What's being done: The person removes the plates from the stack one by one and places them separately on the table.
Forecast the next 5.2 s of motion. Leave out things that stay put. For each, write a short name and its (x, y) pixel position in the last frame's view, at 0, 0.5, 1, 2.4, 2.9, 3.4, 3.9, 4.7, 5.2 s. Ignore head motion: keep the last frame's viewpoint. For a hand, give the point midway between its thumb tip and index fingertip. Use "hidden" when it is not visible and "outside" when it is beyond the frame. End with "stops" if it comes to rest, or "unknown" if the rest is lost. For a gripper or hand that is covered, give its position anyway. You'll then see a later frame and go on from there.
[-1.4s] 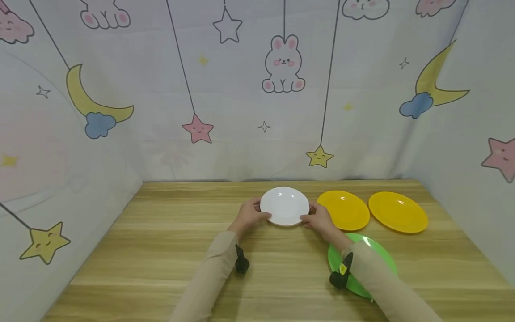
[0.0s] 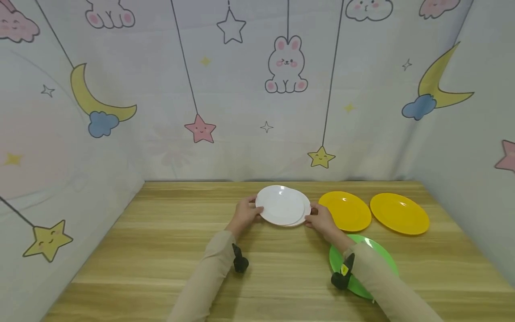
white plate: (280, 204) (270, 201) (254, 197) (236, 207) stops
left hand: (256, 201) (246, 198) (231, 196) (215, 207) (212, 212) (210, 203) (231, 194) (260, 203) (263, 208)

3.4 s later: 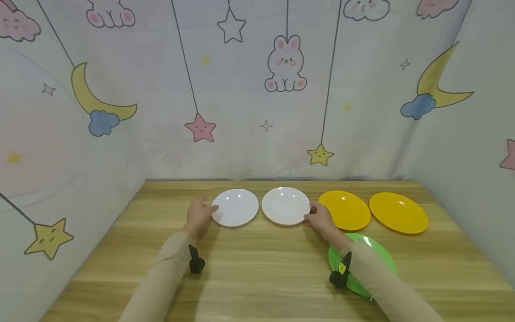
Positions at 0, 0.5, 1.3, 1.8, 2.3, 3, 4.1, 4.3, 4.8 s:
white plate: (286, 206) (286, 206) (286, 206) (286, 206) (286, 206) (286, 208) (285, 207) (281, 204) (264, 197)
left hand: (209, 202) (231, 193) (259, 201) (262, 207) (264, 212) (266, 212) (262, 202) (258, 199) (241, 194)

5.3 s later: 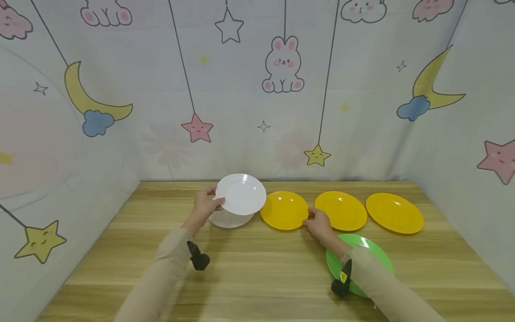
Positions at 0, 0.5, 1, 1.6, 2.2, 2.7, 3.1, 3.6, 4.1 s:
white plate: (241, 194) (218, 197) (199, 201) (178, 207) (180, 210) stops
left hand: (218, 192) (195, 197) (176, 203) (156, 212) (158, 217) (160, 222) stops

